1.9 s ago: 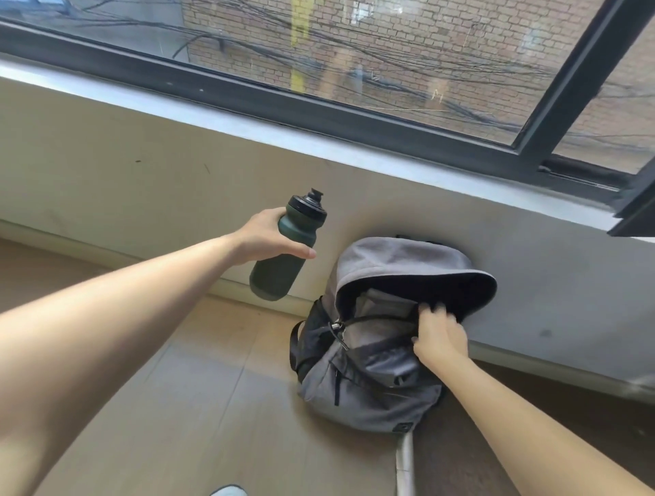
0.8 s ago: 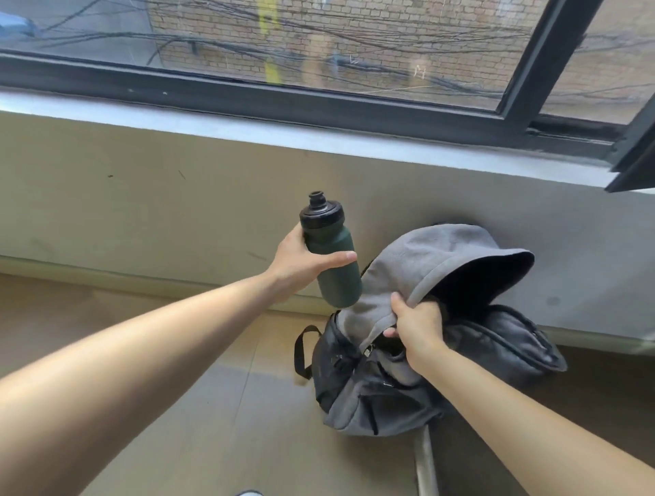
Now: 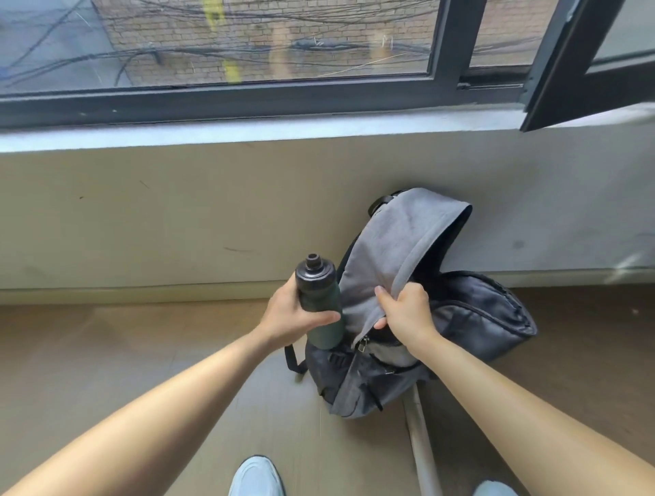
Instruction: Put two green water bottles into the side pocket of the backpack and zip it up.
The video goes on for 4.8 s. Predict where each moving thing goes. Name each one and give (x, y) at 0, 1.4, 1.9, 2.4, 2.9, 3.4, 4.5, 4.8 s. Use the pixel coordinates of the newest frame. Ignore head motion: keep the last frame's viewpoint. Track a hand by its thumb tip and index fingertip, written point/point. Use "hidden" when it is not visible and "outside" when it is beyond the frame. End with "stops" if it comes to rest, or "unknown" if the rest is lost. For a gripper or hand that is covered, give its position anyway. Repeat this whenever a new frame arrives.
green water bottle with black cap: (320, 302) (358, 298) (341, 303) (329, 301) (303, 303) (294, 317) (296, 320) (306, 313)
gray and black backpack: (404, 305) (405, 307) (400, 309) (389, 306) (388, 305) (391, 307) stops
left hand: (339, 317)/(323, 282) (315, 341)/(326, 328) (316, 337)/(314, 343) (337, 318)/(327, 278) (311, 315)/(296, 282) (307, 319)/(274, 307) (310, 319)/(276, 313) (326, 316)/(287, 302)
right hand: (380, 287)/(387, 311) (360, 291)/(366, 271) (337, 307)/(348, 289) (337, 301)/(344, 297) (359, 282)/(360, 296) (363, 287)/(364, 299) (371, 280)/(371, 289) (369, 278)/(369, 288)

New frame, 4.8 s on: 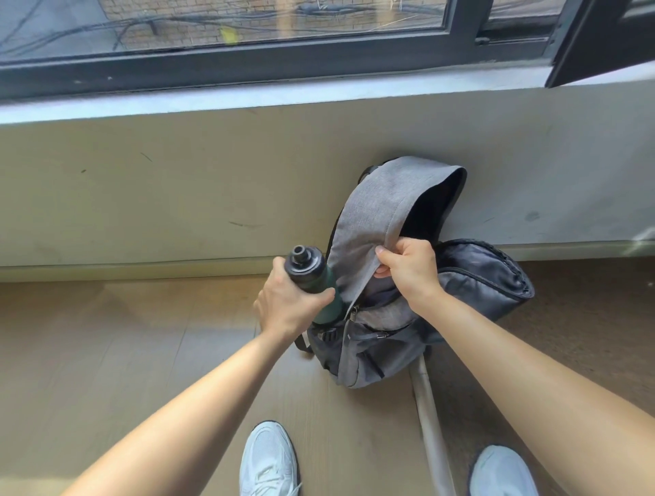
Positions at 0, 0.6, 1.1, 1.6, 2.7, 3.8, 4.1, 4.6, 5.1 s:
green water bottle with black cap: (314, 284) (331, 290) (317, 284) (325, 290) (326, 295) (324, 314) (331, 316) (339, 306) (339, 306)
gray and black backpack: (404, 278) (400, 277) (398, 275) (400, 275) (403, 273) (392, 280) (396, 282) (391, 284) (393, 289)
left hand: (334, 287)/(295, 274) (354, 298)/(332, 273) (336, 274)/(306, 265) (335, 298)/(322, 271) (344, 299)/(331, 271) (340, 328)/(333, 305) (350, 331)/(339, 303) (340, 290)/(324, 271) (386, 220)/(366, 180)
right hand: (378, 249)/(377, 259) (373, 253)/(374, 265) (362, 262)/(361, 282) (360, 259)/(361, 280) (358, 243)/(358, 263) (346, 261)/(349, 272) (346, 226)/(356, 233) (348, 238)/(355, 255) (469, 307)/(471, 276)

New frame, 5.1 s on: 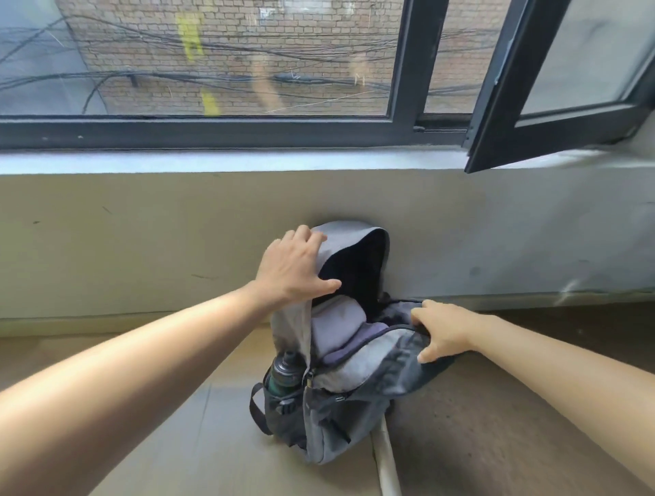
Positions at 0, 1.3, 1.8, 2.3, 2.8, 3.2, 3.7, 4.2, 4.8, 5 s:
gray and black backpack: (346, 346) (353, 334) (360, 334) (362, 337) (355, 328) stops
left hand: (339, 279)/(322, 241) (295, 363)/(290, 355) (295, 345)/(292, 349) (265, 275)/(280, 277) (272, 258)/(278, 251) (290, 275)/(278, 271) (294, 282)/(286, 284) (314, 260)/(310, 255) (317, 240)/(302, 253) (314, 243)/(297, 254)
right hand: (417, 362)/(420, 330) (402, 320)/(419, 326) (413, 341)/(430, 342) (393, 278)/(388, 257) (290, 266)/(293, 261) (295, 243)/(304, 262) (331, 222)/(345, 244) (341, 222)/(353, 247) (352, 226)/(359, 251) (369, 219)/(374, 243)

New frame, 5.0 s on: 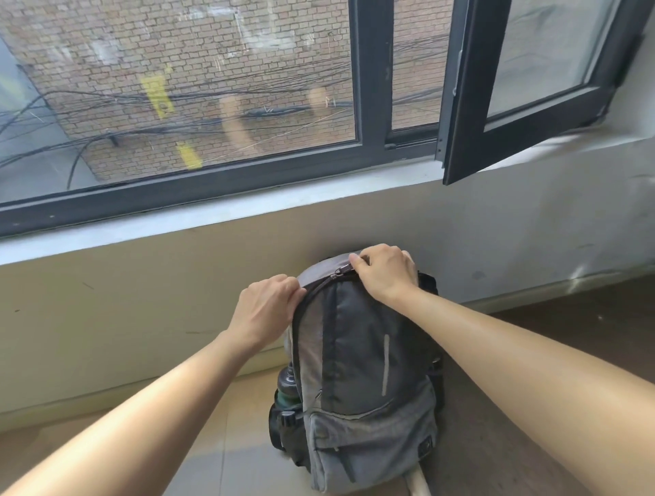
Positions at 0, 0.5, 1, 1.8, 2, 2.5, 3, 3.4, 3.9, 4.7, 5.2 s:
gray and black backpack: (361, 372) (362, 371) (367, 378) (360, 389) (360, 388) (357, 388) (348, 387) (352, 391) (356, 394) (356, 395) (357, 400)
left hand: (302, 285)/(287, 300) (306, 283)/(299, 276) (399, 277)/(384, 279) (354, 278)/(346, 284) (352, 274)/(341, 283) (352, 275)/(334, 289) (355, 283)/(335, 298) (354, 283)/(331, 298) (359, 287)/(333, 305) (366, 278)/(360, 290) (373, 285)/(365, 290)
right hand: (355, 250)/(366, 273) (413, 251)/(415, 276) (434, 267)/(432, 295) (445, 369)/(444, 392) (445, 368)/(444, 393) (440, 391)/(440, 397) (430, 374)/(429, 394) (429, 371)/(442, 392) (422, 290)/(442, 315) (416, 294)/(423, 314) (390, 258)/(392, 251)

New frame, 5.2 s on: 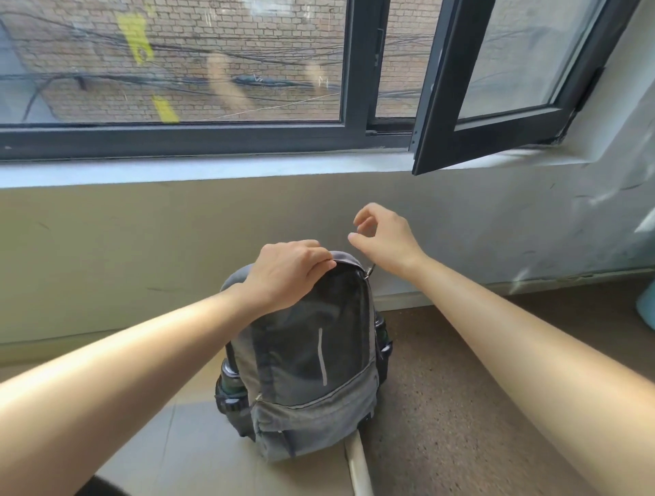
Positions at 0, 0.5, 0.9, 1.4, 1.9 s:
left hand: (333, 255)/(327, 260) (251, 301)/(235, 314) (255, 375)/(257, 393) (267, 381)/(253, 392) (255, 290)/(247, 315)
right hand: (353, 234)/(356, 228) (292, 274)/(296, 262) (291, 276)/(297, 269) (297, 275)/(300, 269) (302, 271)/(304, 267)

